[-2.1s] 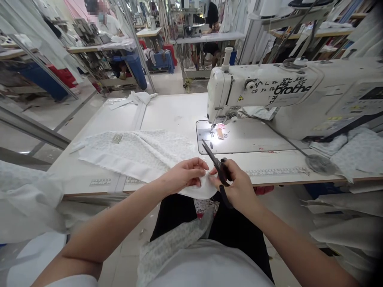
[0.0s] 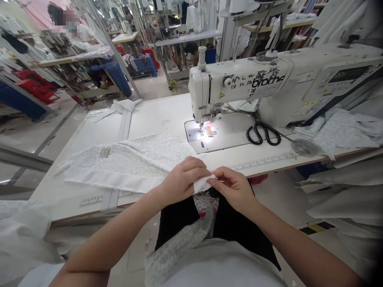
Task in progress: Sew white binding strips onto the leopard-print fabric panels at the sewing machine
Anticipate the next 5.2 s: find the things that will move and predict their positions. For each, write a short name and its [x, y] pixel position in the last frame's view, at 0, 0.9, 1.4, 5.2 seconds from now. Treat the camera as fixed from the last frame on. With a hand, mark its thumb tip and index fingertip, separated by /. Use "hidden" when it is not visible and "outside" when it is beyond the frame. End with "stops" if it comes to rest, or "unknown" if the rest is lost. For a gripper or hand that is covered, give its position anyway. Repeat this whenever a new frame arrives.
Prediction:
leopard-print panel with white binding: [136, 163] [146, 197] hidden hidden
folded leopard-print fabric panel: [180, 242] [180, 242] [181, 257] hidden
left hand: [202, 180]/[211, 177] [205, 193]/[202, 186] unknown
right hand: [210, 180]/[213, 183] [210, 193]/[209, 201] [198, 205]/[198, 204] unknown

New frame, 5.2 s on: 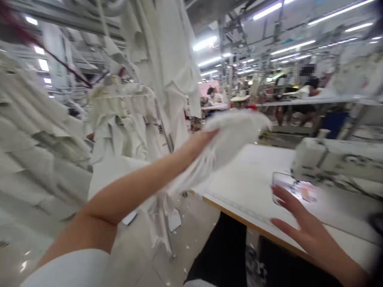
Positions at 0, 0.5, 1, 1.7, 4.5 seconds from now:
leopard-print fabric panel: hidden [215, 227] [226, 251] [228, 247] [263, 207]

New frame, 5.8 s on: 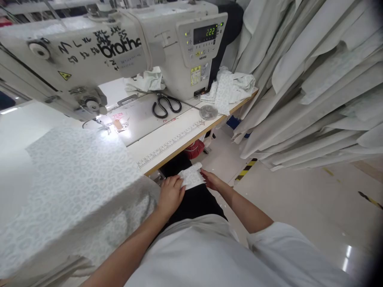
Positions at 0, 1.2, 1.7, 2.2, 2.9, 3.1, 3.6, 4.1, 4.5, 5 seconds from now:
leopard-print fabric panel: [78, 187] [78, 187] [78, 187] [78, 187] [91, 202] [95, 197] [93, 195] [92, 201] [93, 198] [94, 194]
white binding strip: [191, 175] [188, 171] [177, 185] [112, 184] [132, 183] [131, 180] [130, 176] [131, 176] [130, 174] [128, 170]
right hand: [199, 171]/[197, 173] [202, 168]/[206, 170] [192, 172]/[190, 173] [136, 212]/[137, 216] [154, 217]/[158, 223] [151, 214]/[159, 218] [150, 210]/[160, 215] [151, 208]/[160, 212] [151, 203]/[156, 207] [148, 202]/[150, 207]

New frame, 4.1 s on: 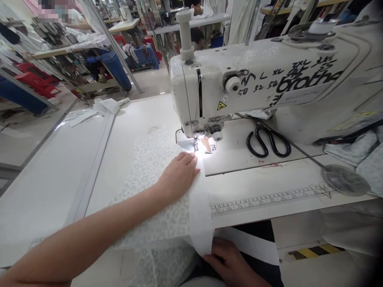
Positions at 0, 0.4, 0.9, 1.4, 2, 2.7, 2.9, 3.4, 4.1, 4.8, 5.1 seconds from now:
leopard-print fabric panel: [162, 211] [163, 209] [165, 205] [160, 200] [154, 205] [152, 195] [152, 193] [151, 173] [152, 164] [158, 177] [156, 178]
white binding strip: [200, 203] [200, 200] [200, 196] [199, 194] [201, 198] [201, 202] [200, 204] [195, 180] [197, 173] [202, 199] [203, 198]
left hand: [198, 168]/[198, 163] [198, 167]/[198, 154] [198, 165]/[199, 153] [196, 155]/[195, 143] [184, 182]/[181, 159] [199, 213]/[200, 185] [198, 212]/[198, 184] [195, 186]/[199, 170] [193, 222]/[203, 187] [204, 281]/[216, 276] outside
right hand: [205, 255]/[212, 266] [206, 246]/[210, 257] [207, 248]/[205, 254] [209, 246]/[203, 249] [219, 264]/[216, 273] [221, 283]/[209, 282] [217, 277]/[208, 283] [207, 202]/[202, 213] [223, 236]/[211, 230] [225, 285]/[221, 286] outside

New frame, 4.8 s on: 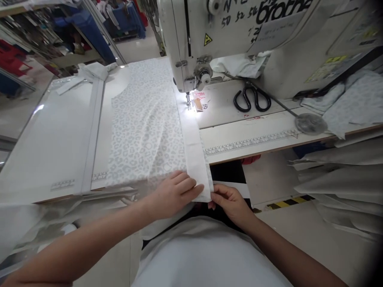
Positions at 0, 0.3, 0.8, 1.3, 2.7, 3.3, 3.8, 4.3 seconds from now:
leopard-print fabric panel: [153, 132] [151, 132] [150, 131] [147, 132] [141, 96] [139, 91] [139, 88] [139, 128]
white binding strip: [193, 143] [193, 142] [193, 143] [191, 140] [175, 96] [173, 91] [175, 94] [147, 115]
left hand: [194, 194]/[203, 190] [195, 197]/[207, 195] [199, 199]/[207, 197] [191, 161]/[195, 148] [182, 126]/[188, 116] [180, 119]/[185, 109] [158, 96]/[157, 90] [162, 140]/[148, 151]
right hand: [209, 195]/[207, 199] [209, 195]/[210, 203] [215, 196]/[212, 197] [209, 186]/[200, 190] [192, 119]/[188, 117] [194, 117]/[189, 111] [198, 114]/[193, 112] [192, 129]/[188, 114]

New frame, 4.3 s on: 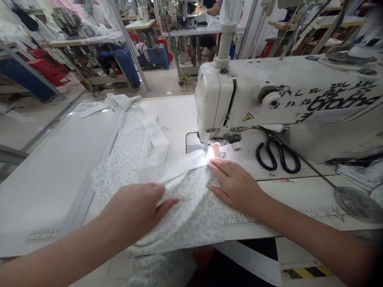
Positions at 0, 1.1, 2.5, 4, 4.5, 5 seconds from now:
black scissors: [276, 151] [276, 151] [277, 152] outside outside outside
leopard-print fabric panel: [153, 179] [148, 177] [147, 172] [96, 239] [108, 227] [109, 231]
white binding strip: [165, 163] [156, 157] [153, 144] [144, 216] [154, 215] [157, 218]
left hand: [177, 202]/[157, 210] [205, 181]/[211, 167] [197, 139]/[199, 135] outside/[214, 284] [208, 278]/[204, 277] [196, 262]/[192, 258]
right hand: [211, 185]/[208, 165] [217, 180]/[210, 169] [276, 162]/[285, 162] outside outside outside

